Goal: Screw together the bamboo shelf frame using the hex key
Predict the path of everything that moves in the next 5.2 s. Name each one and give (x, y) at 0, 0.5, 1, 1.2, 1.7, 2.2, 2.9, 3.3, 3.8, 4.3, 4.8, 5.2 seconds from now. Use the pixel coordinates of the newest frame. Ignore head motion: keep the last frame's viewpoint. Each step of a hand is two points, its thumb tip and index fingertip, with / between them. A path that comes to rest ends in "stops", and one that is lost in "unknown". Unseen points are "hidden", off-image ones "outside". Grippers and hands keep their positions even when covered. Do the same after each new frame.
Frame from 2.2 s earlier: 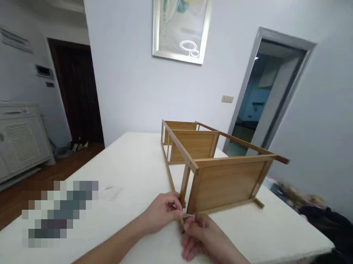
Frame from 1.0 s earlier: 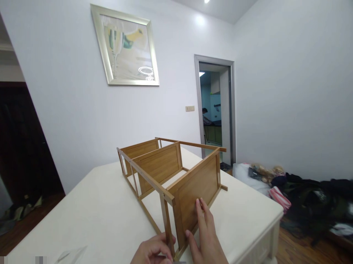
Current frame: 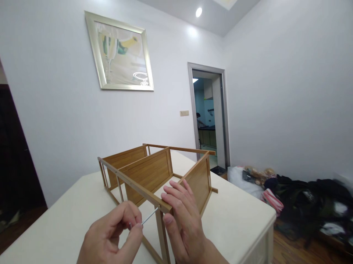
left hand: (144, 219)/(131, 233) (145, 214)/(134, 227) (145, 210)/(132, 224) (151, 223)/(139, 240) (148, 220)/(140, 231) unknown

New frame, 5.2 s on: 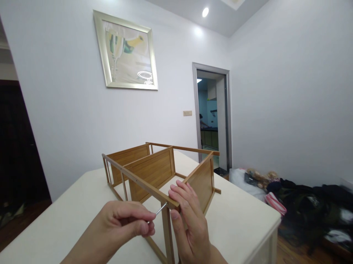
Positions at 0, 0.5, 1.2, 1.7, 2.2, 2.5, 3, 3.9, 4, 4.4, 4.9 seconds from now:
bamboo shelf frame: (159, 179) (160, 179) (160, 180) (161, 180) (164, 178) (175, 171) (176, 172) (182, 177) (182, 178) (188, 181) (179, 188)
silver hex key: (158, 212) (160, 212) (161, 211) (161, 213) (128, 180) (130, 193) (135, 201) (154, 218) (156, 221) (167, 240) (164, 262)
left hand: (152, 223)/(155, 224) (157, 218)/(153, 236) (155, 215)/(148, 237) (150, 214)/(146, 239) (124, 185)/(125, 196) (129, 194)/(128, 204) (131, 205)/(132, 211) (150, 219)/(151, 228) (152, 222)/(153, 232) (162, 245)/(165, 258) outside
right hand: (176, 211)/(169, 193) (179, 208)/(171, 192) (178, 208)/(170, 193) (183, 204)/(175, 191) (223, 175)/(215, 168) (208, 192)/(207, 187) (158, 201)/(153, 195) (176, 215)/(165, 217) (179, 217)/(167, 219) (192, 234)/(180, 233) (181, 259)/(169, 243)

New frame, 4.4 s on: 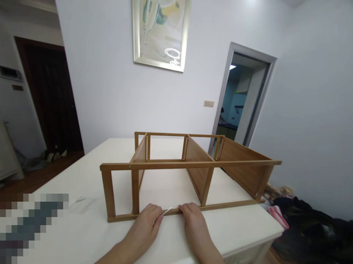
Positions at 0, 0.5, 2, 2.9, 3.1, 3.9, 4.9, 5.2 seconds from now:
bamboo shelf frame: (194, 170) (186, 174) (179, 164) (176, 164) (176, 164) (178, 163) (184, 164) (183, 164)
silver hex key: (166, 211) (161, 226) (133, 214) (132, 210) (132, 210) (131, 210) (136, 213) (134, 214)
left hand: (161, 214)/(162, 223) (152, 236)/(159, 234) (126, 210)/(131, 205) (130, 211)/(133, 206) (130, 210)/(133, 207) (129, 210)/(132, 206) (130, 211)/(133, 205) (130, 213)/(134, 204)
right hand: (188, 214)/(177, 210) (175, 229)/(167, 214) (138, 215)/(137, 216) (140, 208)/(132, 212) (140, 207)/(133, 212) (140, 206)/(136, 208) (146, 214)/(142, 219) (145, 214)/(140, 217)

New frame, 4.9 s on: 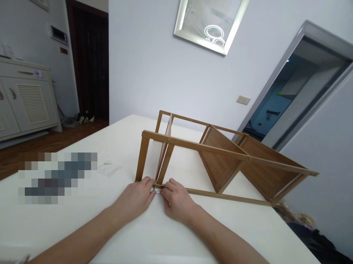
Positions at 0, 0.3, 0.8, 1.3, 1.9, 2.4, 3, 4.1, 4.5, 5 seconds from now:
bamboo shelf frame: (218, 160) (218, 160) (217, 159) (215, 159) (214, 158) (215, 158) (216, 158) (222, 164) (219, 165) (229, 162)
silver hex key: (158, 192) (156, 193) (156, 190) (154, 188) (154, 189) (154, 187) (154, 188) (156, 189) (154, 191) (179, 140)
left hand: (153, 189)/(155, 184) (153, 191)/(155, 183) (153, 189)/(156, 183) (152, 189)/(155, 185) (152, 189)/(155, 186) (153, 188)/(156, 185) (153, 188)/(155, 185) (154, 188)/(157, 181) (159, 156)/(164, 152) (171, 124)/(171, 136)
right hand: (167, 197)/(163, 201) (167, 197)/(162, 198) (166, 193)/(158, 194) (163, 190)/(156, 193) (165, 192)/(155, 192) (163, 187)/(155, 186) (168, 190)/(160, 192) (165, 191)/(159, 191) (160, 191)/(159, 192) (192, 143)/(183, 142)

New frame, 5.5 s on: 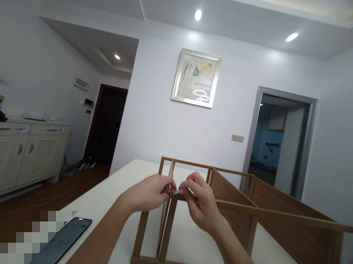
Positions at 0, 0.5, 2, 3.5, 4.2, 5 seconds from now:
left hand: (165, 196)/(174, 195) (171, 202)/(173, 200) (171, 201)/(161, 204) (171, 201)/(164, 207) (171, 200)/(164, 205) (173, 198)/(164, 205)
right hand: (187, 188)/(179, 192) (184, 196)/(177, 197) (185, 198)/(175, 200) (182, 193)/(172, 193) (179, 191)/(177, 192) (182, 200)/(177, 201)

